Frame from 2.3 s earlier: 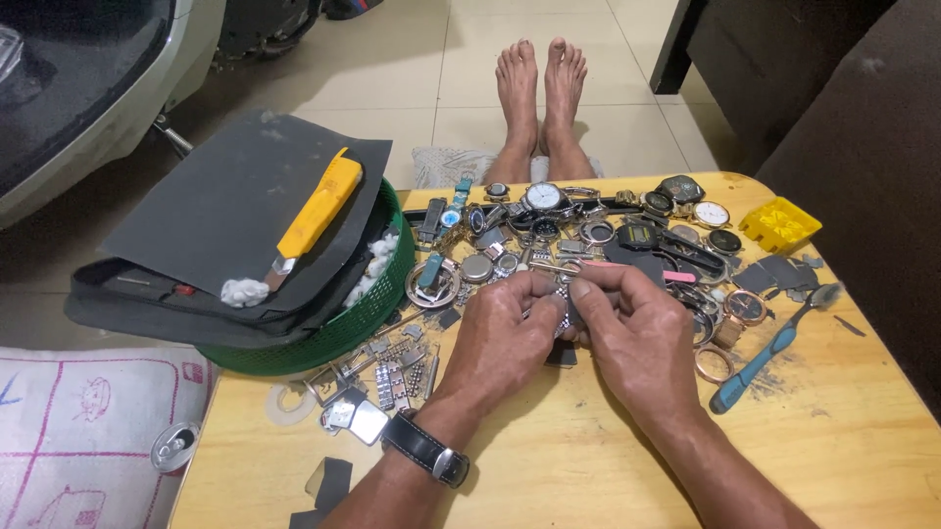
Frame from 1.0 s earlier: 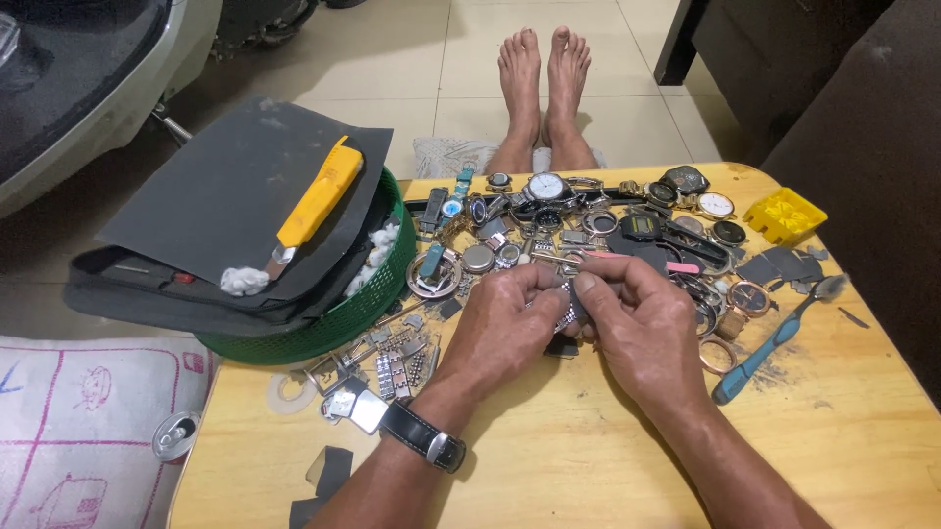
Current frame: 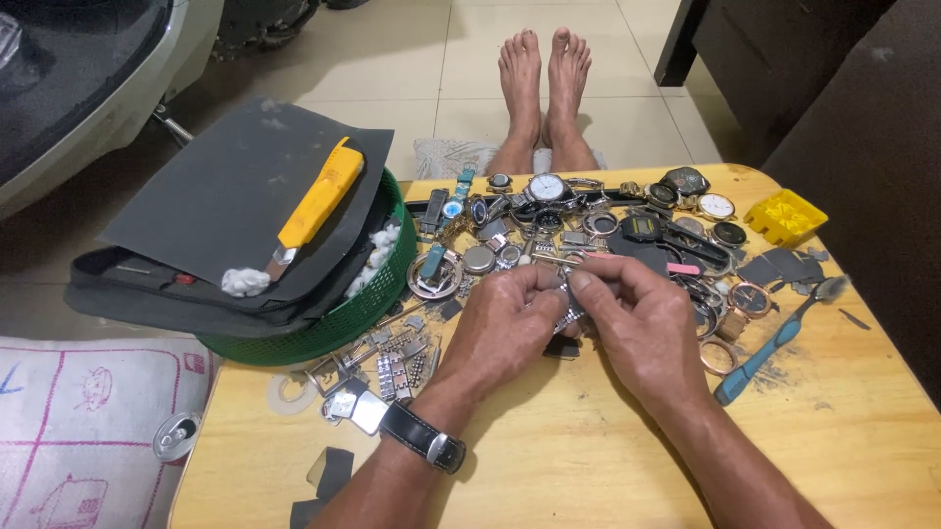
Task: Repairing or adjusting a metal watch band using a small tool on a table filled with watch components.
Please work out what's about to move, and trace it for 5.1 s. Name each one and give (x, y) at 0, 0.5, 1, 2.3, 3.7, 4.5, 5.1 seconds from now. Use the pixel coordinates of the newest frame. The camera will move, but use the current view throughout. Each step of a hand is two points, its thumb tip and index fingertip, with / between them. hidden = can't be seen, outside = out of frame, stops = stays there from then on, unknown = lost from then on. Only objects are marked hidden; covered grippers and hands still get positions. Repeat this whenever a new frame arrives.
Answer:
left hand: (559, 306)/(576, 307) (556, 303)/(572, 305) (554, 304)/(571, 303) (542, 297)/(562, 294) (549, 304)/(566, 299) (539, 295)/(558, 287) (542, 299)/(562, 296)

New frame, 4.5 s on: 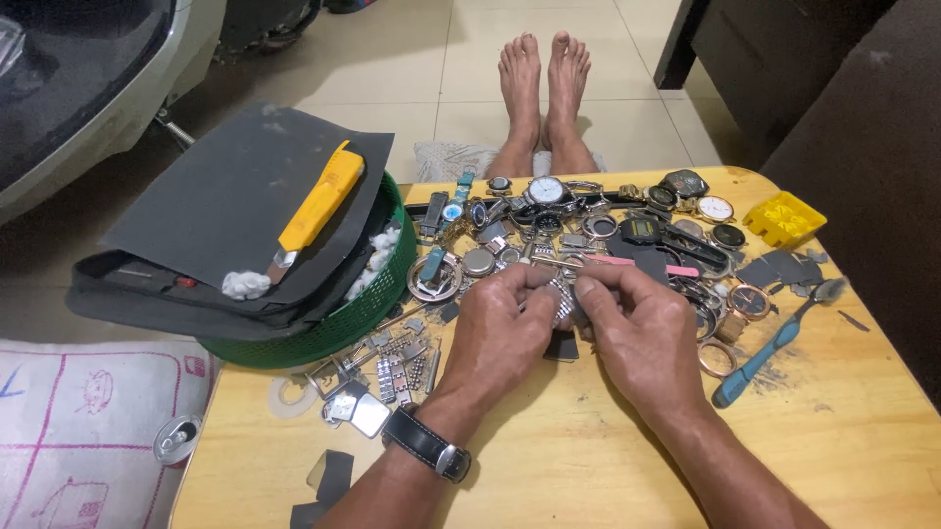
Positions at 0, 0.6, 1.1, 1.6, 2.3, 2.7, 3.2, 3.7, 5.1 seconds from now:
left hand: (540, 297)/(559, 289) (543, 301)/(563, 298) (558, 314)/(574, 316) (561, 313)/(574, 316) (555, 307)/(569, 308) (556, 310)/(573, 309) (563, 314)/(577, 318) (557, 307)/(571, 309) (552, 307)/(570, 308)

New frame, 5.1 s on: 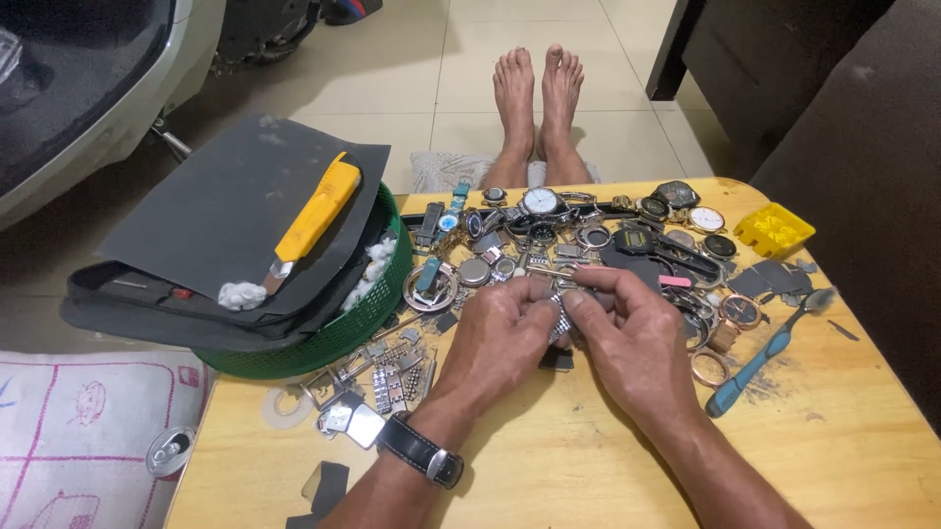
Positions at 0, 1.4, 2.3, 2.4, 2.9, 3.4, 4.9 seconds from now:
right hand: (577, 296)/(580, 278) (577, 299)/(587, 266) (577, 284)/(599, 273) (575, 285)/(584, 276) (581, 286)/(591, 271) (575, 295)/(594, 265) (571, 299)/(587, 269)

